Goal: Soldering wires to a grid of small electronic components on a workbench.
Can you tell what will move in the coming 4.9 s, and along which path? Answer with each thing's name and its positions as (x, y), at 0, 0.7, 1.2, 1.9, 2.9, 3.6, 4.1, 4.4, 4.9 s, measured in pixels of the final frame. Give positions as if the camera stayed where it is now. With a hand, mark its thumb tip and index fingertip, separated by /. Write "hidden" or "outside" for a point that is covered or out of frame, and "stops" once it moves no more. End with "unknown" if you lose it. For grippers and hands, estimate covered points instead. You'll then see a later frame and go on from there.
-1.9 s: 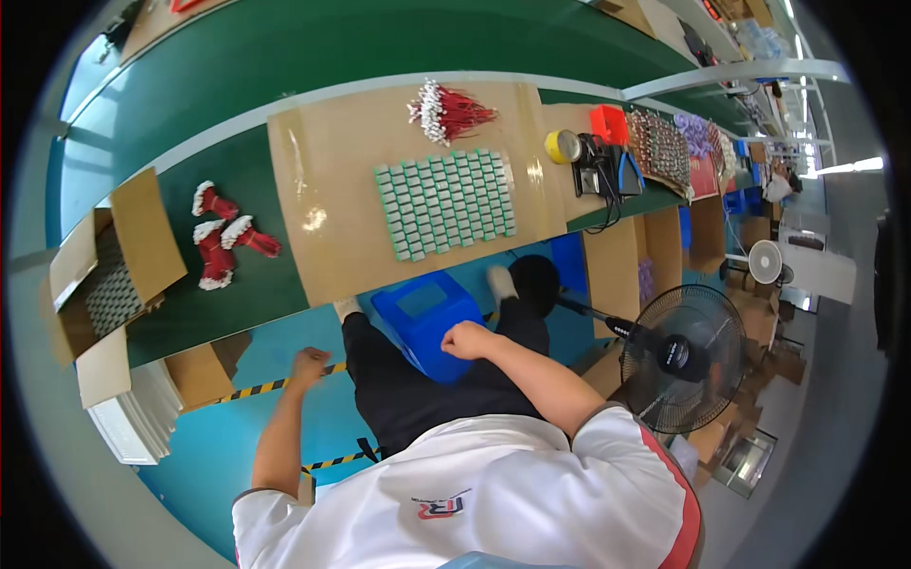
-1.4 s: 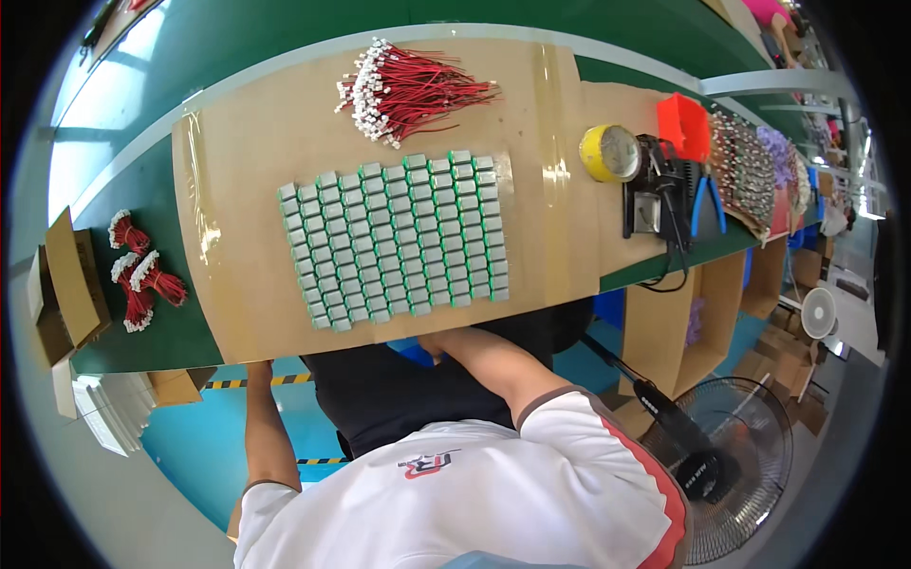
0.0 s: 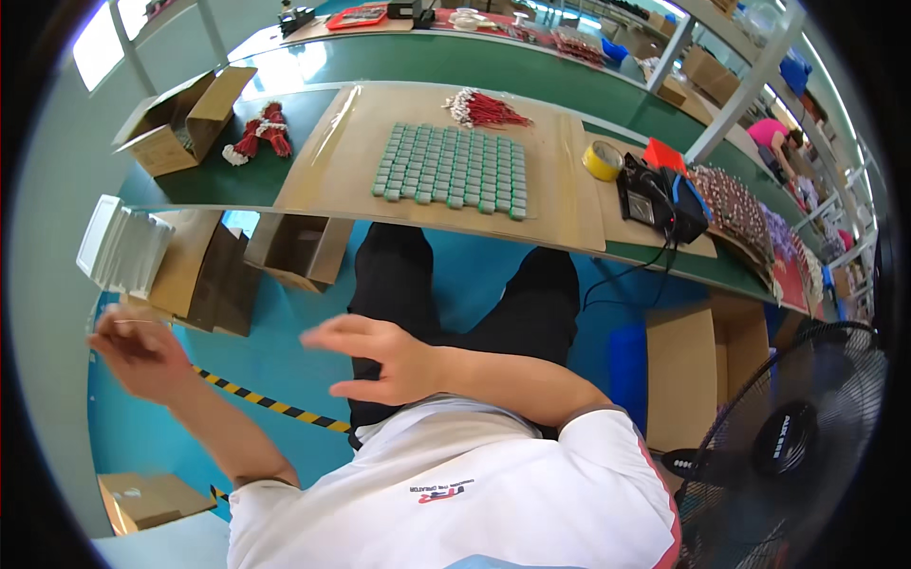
thin silver solder wire: (131, 321) (391, 355) (442, 310) (464, 293) (452, 218) (419, 211) (446, 221) (464, 227) (479, 234)
left hand: (96, 343)/(109, 336) (191, 305)/(204, 302) (254, 300)/(243, 315) (384, 298)/(389, 295) (426, 217)/(423, 196) (420, 214)/(420, 198) (425, 224)/(428, 203) (443, 229)/(445, 222) (476, 255)/(475, 247)
right hand: (340, 390)/(309, 342) (583, 349)/(572, 344) (549, 318)/(546, 313) (542, 300)/(539, 294) (540, 207)/(544, 215) (530, 198)/(531, 201) (543, 186)/(547, 182) (491, 251)/(487, 222) (495, 237)/(496, 234)

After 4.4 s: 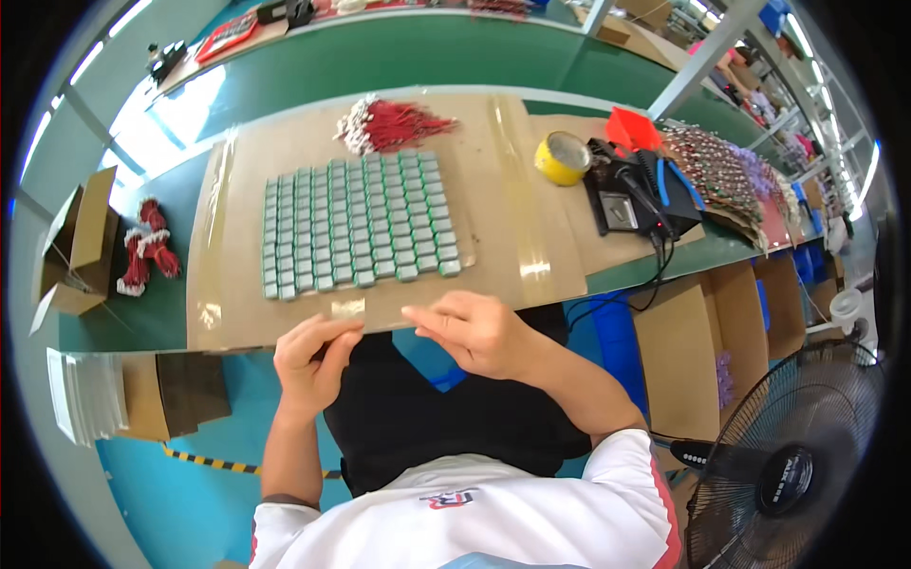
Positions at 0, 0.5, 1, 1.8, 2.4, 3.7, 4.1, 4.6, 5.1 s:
black soldering iron: (642, 196) (642, 196) (642, 196) (638, 197) (456, 214) (448, 250) (448, 246) (452, 234) (569, 220)
thin silver solder wire: (377, 326) (399, 326) (356, 263) (330, 171) (319, 242) (334, 256) (335, 253) (328, 242) (323, 223)
left hand: (353, 334)/(352, 326) (404, 347)/(401, 335) (343, 269)/(347, 264) (335, 172)/(331, 177) (322, 241)/(315, 242) (325, 261)/(318, 258) (326, 258)/(320, 256) (323, 245)/(313, 245) (322, 224)/(314, 228)
right hand: (422, 341)/(404, 314) (421, 329)/(421, 323) (584, 202)/(574, 197) (672, 223)/(667, 208) (459, 223)/(439, 198) (445, 255)/(423, 233) (442, 257)/(425, 232) (448, 238)/(434, 212) (555, 214)/(557, 185)

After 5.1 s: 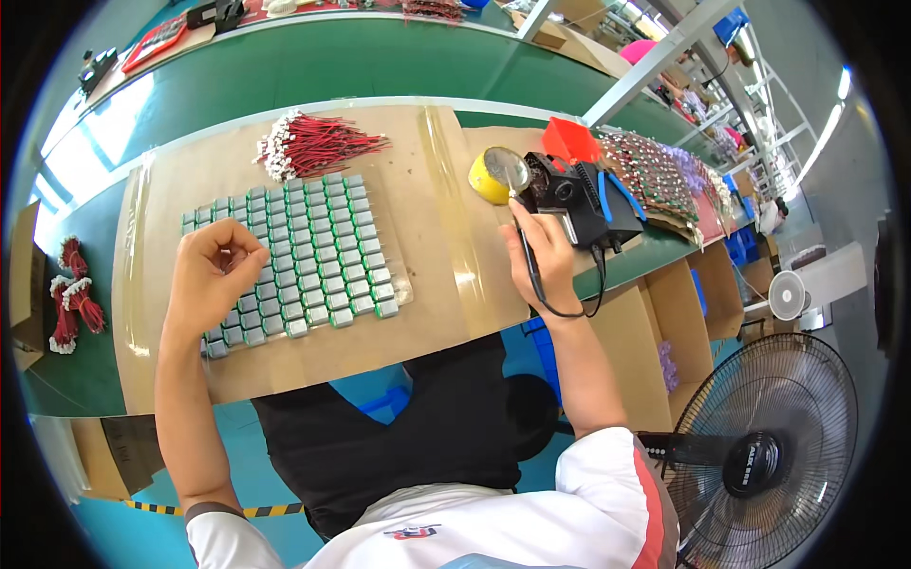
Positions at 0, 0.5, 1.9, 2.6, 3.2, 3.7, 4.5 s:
black soldering iron: (524, 239) (620, 183) (616, 152) (553, 211) (572, 188) (609, 157) (608, 184)
right hand: (508, 232)/(513, 203) (634, 169)/(611, 183) (613, 134)/(607, 160) (580, 190)/(544, 193) (573, 185)/(560, 175) (604, 146)/(602, 151) (632, 167)/(605, 169)

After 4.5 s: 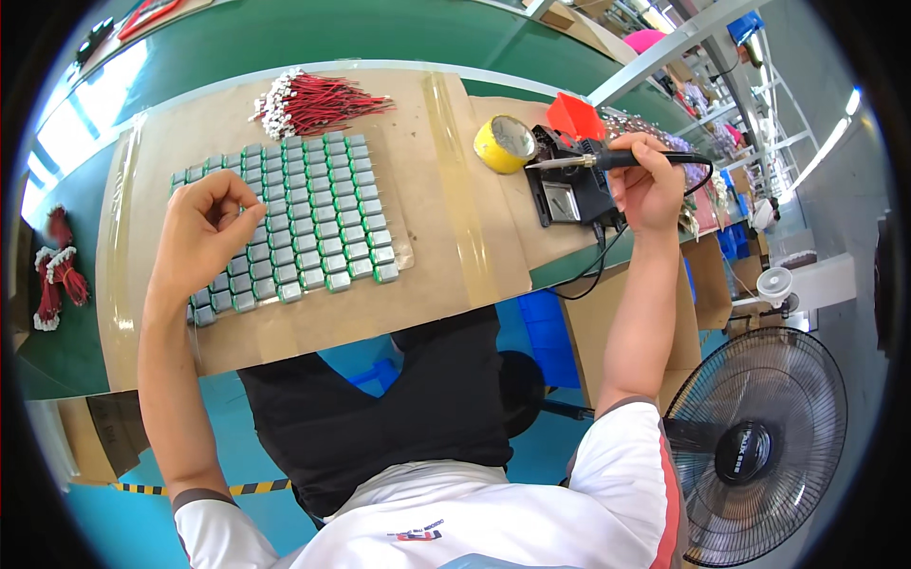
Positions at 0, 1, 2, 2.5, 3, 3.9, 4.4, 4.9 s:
black soldering iron: (615, 159) (409, 237) (403, 237) (408, 232) (406, 236) (399, 238) (396, 234) (393, 233)
thin silver solder wire: (258, 209) (265, 237) (269, 240) (270, 235) (265, 248) stops
left hand: (253, 210)/(242, 215) (260, 244)/(248, 244) (263, 246)/(253, 246) (266, 241)/(255, 244) (262, 255)/(258, 253) (269, 257)/(262, 256) (270, 253)/(262, 249) (269, 252)/(262, 243)
right hand: (641, 145)/(613, 145) (412, 239)/(392, 217) (401, 241)/(385, 221) (405, 238)/(389, 218) (401, 241)/(388, 223) (392, 246)/(379, 231) (391, 238)/(374, 226) (387, 237)/(371, 224)

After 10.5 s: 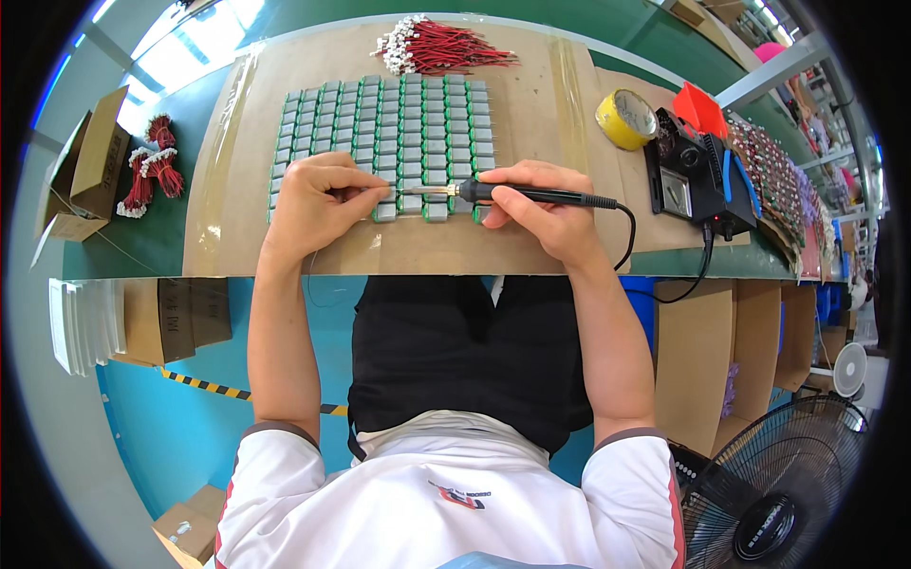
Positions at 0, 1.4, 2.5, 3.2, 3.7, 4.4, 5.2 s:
black soldering iron: (507, 193) (507, 198) (510, 199) (509, 204) (508, 206) (507, 206) (533, 171)
thin silver solder wire: (382, 189) (381, 196) (380, 188) (380, 208) (385, 209) (387, 210) (366, 184)
left hand: (376, 191)/(378, 183) (377, 198)/(376, 193) (375, 187)/(354, 195) (375, 211)/(375, 206) (380, 210)/(382, 203) (384, 215)/(385, 202) (378, 187)/(363, 170)
right hand: (503, 194)/(488, 180) (505, 200)/(487, 186) (510, 201)/(492, 186) (505, 207)/(490, 193) (503, 207)/(488, 193) (507, 207)/(488, 195) (527, 182)/(516, 151)

